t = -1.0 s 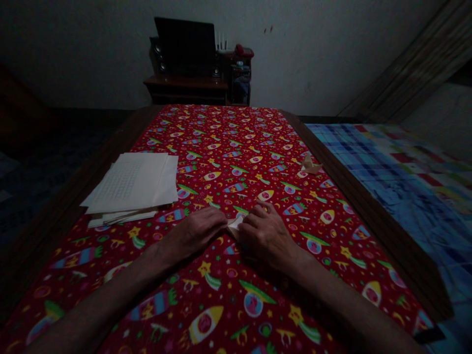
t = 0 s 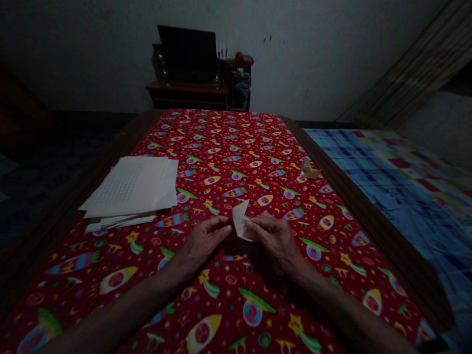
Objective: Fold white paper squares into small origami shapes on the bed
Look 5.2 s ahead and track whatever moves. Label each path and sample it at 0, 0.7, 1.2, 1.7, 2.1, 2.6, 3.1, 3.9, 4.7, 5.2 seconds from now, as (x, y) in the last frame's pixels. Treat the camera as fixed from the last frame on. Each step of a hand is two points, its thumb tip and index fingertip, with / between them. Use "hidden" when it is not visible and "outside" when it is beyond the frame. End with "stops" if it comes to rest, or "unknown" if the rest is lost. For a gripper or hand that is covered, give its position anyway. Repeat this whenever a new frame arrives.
folded paper origami piece: (241, 220) (240, 222) (241, 224) (237, 220) (236, 220) (324, 151) (312, 158) (310, 168) (306, 167) (304, 167)
left hand: (236, 227)/(237, 223) (236, 228)/(234, 223) (239, 234)/(241, 230) (230, 225)/(233, 224) (233, 227)/(235, 231) (226, 223)/(235, 216) stops
right hand: (248, 224)/(243, 228) (248, 228)/(246, 243) (248, 228)/(243, 242) (240, 228)/(241, 244) (240, 229)/(238, 241) (325, 152)/(329, 158) (319, 162)/(318, 163) (317, 170)/(319, 170) (310, 170)/(312, 169) (308, 170)/(306, 170)

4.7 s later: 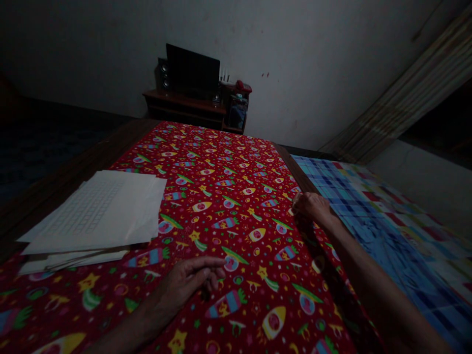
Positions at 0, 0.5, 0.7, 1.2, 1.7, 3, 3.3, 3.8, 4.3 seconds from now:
folded paper origami piece: (296, 199) (295, 199) (297, 200) (297, 196) hidden (313, 189) (314, 191) (271, 223) (263, 230)
right hand: (301, 202)/(302, 200) (299, 202)/(297, 201) (301, 202)/(303, 202) (306, 193)/(305, 194) unknown

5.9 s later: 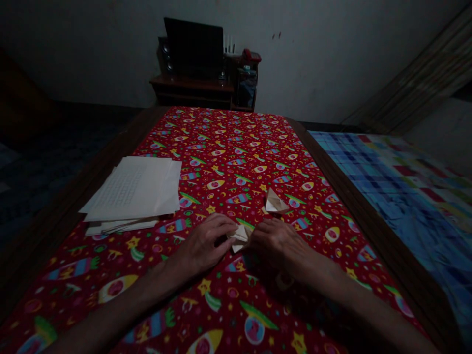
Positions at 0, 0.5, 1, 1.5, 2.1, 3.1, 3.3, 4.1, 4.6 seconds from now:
folded paper origami piece: (240, 238) (238, 239) (240, 224) (242, 217) (242, 217) (242, 226) (241, 225) (237, 219) (246, 224)
left hand: (235, 239)/(241, 232) (234, 234)/(236, 236) (230, 217)/(229, 209) (232, 220)/(233, 219) (234, 222)/(234, 217) (237, 231)/(241, 222) (238, 232)/(243, 226) (236, 228)/(237, 232) (240, 238)/(247, 232)
right hand: (256, 247)/(254, 249) (251, 239)/(244, 238) (248, 229)/(249, 237) (247, 221)/(248, 234) (245, 217)/(242, 229) (246, 228)/(245, 241) (244, 230)/(242, 242) (248, 230)/(241, 230) (255, 225)/(249, 230)

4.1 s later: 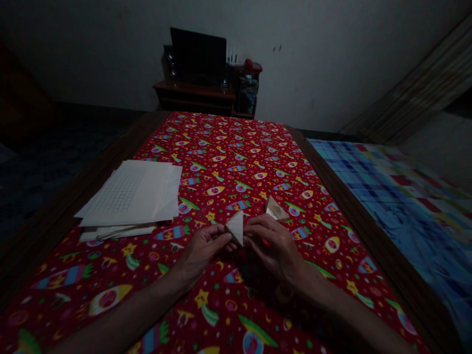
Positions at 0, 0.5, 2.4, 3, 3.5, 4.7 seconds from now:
folded paper origami piece: (237, 227) (245, 232) (271, 205) (273, 204) (272, 204) (271, 208)
left hand: (235, 237)/(236, 241) (239, 247)/(246, 241) (233, 240)/(241, 235) (236, 241)/(246, 238) (265, 227)/(275, 219) (247, 218)/(261, 219)
right hand: (248, 239)/(241, 238) (255, 233)/(249, 239) (274, 199)/(274, 204) (277, 202)/(276, 204) (272, 197)/(275, 204) (282, 213)/(283, 219)

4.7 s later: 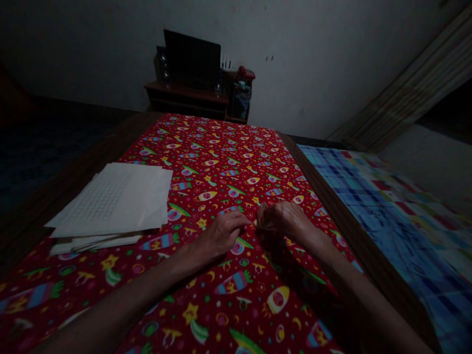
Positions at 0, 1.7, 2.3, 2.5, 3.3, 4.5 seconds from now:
folded paper origami piece: (264, 220) (266, 224) (301, 186) (300, 184) (304, 187) (304, 187)
folded paper origami piece: (263, 213) (266, 219) (302, 181) stops
left hand: (239, 225)/(253, 226) (239, 230)/(253, 233) (238, 230)/(251, 232) (237, 229)/(252, 232) (226, 224)/(240, 224) (148, 220)/(148, 206)
right hand: (274, 218)/(275, 224) (280, 231)/(276, 232) (306, 189)/(306, 192) (304, 186)/(304, 185) (316, 186)/(313, 186) (242, 249)/(249, 257)

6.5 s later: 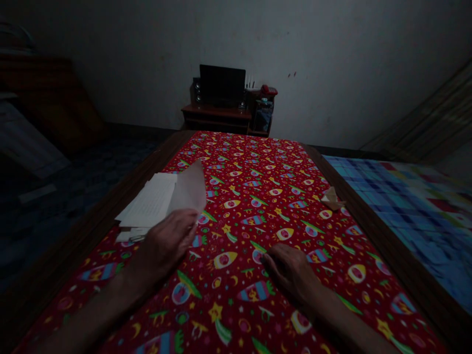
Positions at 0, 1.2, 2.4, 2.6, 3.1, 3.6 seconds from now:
white paper sheet: (189, 192) (253, 240) (253, 234) stops
left hand: (195, 231)/(200, 224) (233, 252)/(228, 261) (259, 261)/(267, 241) (259, 260)/(268, 241) (261, 260)/(269, 245) (258, 267)/(266, 253)
right hand: (267, 258)/(269, 263) (283, 250)/(280, 258) (277, 239)/(278, 245) (277, 239)/(278, 246) (276, 238)/(278, 244) (252, 288)/(254, 247)

